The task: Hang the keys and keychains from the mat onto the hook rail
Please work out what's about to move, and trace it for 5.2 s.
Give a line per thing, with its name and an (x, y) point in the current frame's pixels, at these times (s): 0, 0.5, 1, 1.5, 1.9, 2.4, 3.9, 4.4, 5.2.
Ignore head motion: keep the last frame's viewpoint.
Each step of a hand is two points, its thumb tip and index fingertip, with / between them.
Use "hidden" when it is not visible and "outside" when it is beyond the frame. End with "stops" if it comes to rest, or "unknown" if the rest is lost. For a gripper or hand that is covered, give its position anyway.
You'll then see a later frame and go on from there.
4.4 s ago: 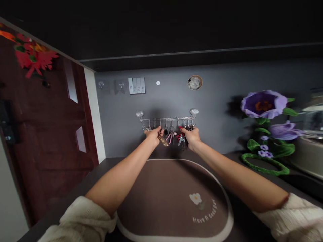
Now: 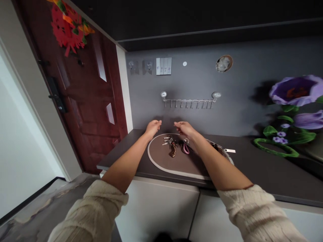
small silver key set: (167, 140) (167, 140) (167, 140) (166, 135) (167, 133) (166, 130) (165, 114) stops
left hand: (161, 121)/(160, 126) (165, 134)/(166, 133) (165, 135)/(166, 134) (165, 131)/(167, 131) (166, 128)/(167, 129) (166, 126)/(166, 127) (158, 123)/(160, 125) (159, 123)/(161, 126) (168, 137)/(168, 137)
right hand: (174, 123)/(175, 127) (172, 135)/(172, 135) (172, 136)/(171, 136) (170, 131)/(169, 133) (169, 127)/(169, 128) (169, 127)/(169, 128) (166, 108)/(165, 110) (168, 111)/(167, 111) (174, 138)/(171, 137)

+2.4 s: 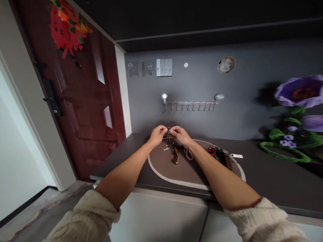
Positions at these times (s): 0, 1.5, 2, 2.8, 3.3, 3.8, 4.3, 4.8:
small silver key set: (168, 134) (166, 117) stops
small dark key on a ring: hidden hidden hidden (172, 144) (171, 143) (171, 141) (171, 138) (169, 134)
left hand: (167, 129)/(168, 131) (159, 126)/(161, 129) (159, 127)/(161, 129) (169, 142)/(169, 142) (170, 143)/(170, 143) (171, 139)/(171, 140) (171, 135)/(171, 135) (169, 131)/(169, 131)
right hand: (170, 131)/(171, 131) (167, 110)/(166, 113) (169, 114)/(168, 114) (176, 142)/(172, 141) (174, 142)/(173, 143) (173, 139)/(173, 140) (172, 134)/(172, 135) (171, 132)/(171, 133)

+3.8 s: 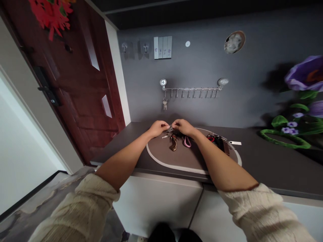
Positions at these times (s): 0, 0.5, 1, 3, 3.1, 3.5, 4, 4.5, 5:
small dark key on a ring: (171, 129) (170, 125) (168, 122) hidden (171, 103) stops
left hand: (170, 127)/(170, 128) (170, 123)/(170, 123) (169, 119)/(169, 119) (167, 118)/(167, 120) (167, 119)/(167, 121) (169, 124)/(169, 124) (170, 129)/(170, 130) stops
right hand: (173, 127)/(172, 128) (171, 121)/(171, 123) (170, 120)/(170, 121) unknown

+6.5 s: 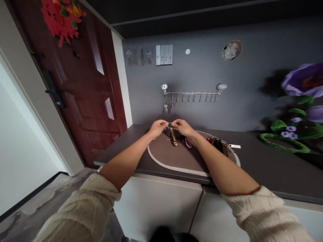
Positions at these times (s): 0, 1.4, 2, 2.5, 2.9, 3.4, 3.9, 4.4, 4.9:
keys with brown-gold fob: (172, 135) (177, 110) (177, 111) stops
black-headed key set: hidden (175, 138) (175, 138) (175, 138) (175, 138) (175, 138) (175, 138) (174, 134) (175, 129)
left hand: (169, 124)/(169, 124) (170, 122)/(170, 124) (169, 122)/(169, 123) (169, 122)/(169, 124) (168, 124)/(168, 125) (172, 132)/(174, 131) (174, 134)/(174, 135) (174, 129)/(174, 130) (174, 125)/(174, 125)
right hand: (172, 124)/(172, 126) (181, 101)/(180, 102) (179, 101)/(178, 103) unknown

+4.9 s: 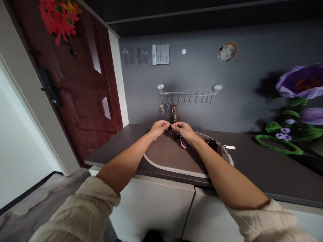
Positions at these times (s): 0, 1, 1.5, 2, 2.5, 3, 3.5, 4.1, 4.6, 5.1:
black-headed key set: (170, 129) (184, 115) (181, 104) (180, 105) stops
left hand: (170, 124)/(170, 125) (174, 120)/(175, 121) (172, 127)/(173, 129) (172, 128)/(173, 129) (172, 127)/(173, 129) (172, 127)/(173, 128) (172, 132)/(173, 131) (172, 135)/(173, 133) (172, 136)/(175, 133) (177, 133)/(176, 128)
right hand: (172, 127)/(172, 127) (186, 112)/(185, 114) (184, 101)/(183, 102) unknown

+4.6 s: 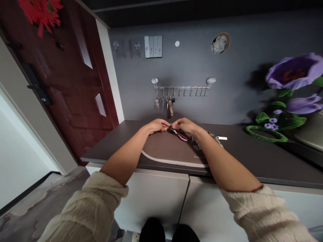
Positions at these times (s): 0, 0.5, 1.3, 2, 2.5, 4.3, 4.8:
black-headed key set: (171, 129) (172, 125) (171, 122) (171, 122) (175, 118) (181, 102) (178, 102)
left hand: (168, 130)/(171, 126) (173, 126)/(171, 122) (170, 118)/(169, 118) (171, 118)/(170, 118) (169, 117)/(170, 118) (171, 121)/(171, 122) (170, 122)/(170, 122)
right hand: (172, 128)/(173, 127) (174, 121)/(174, 120) (174, 121)/(175, 117) (172, 118)/(174, 119) (177, 114)/(177, 116) (183, 100)/(182, 100) (178, 107)/(177, 110)

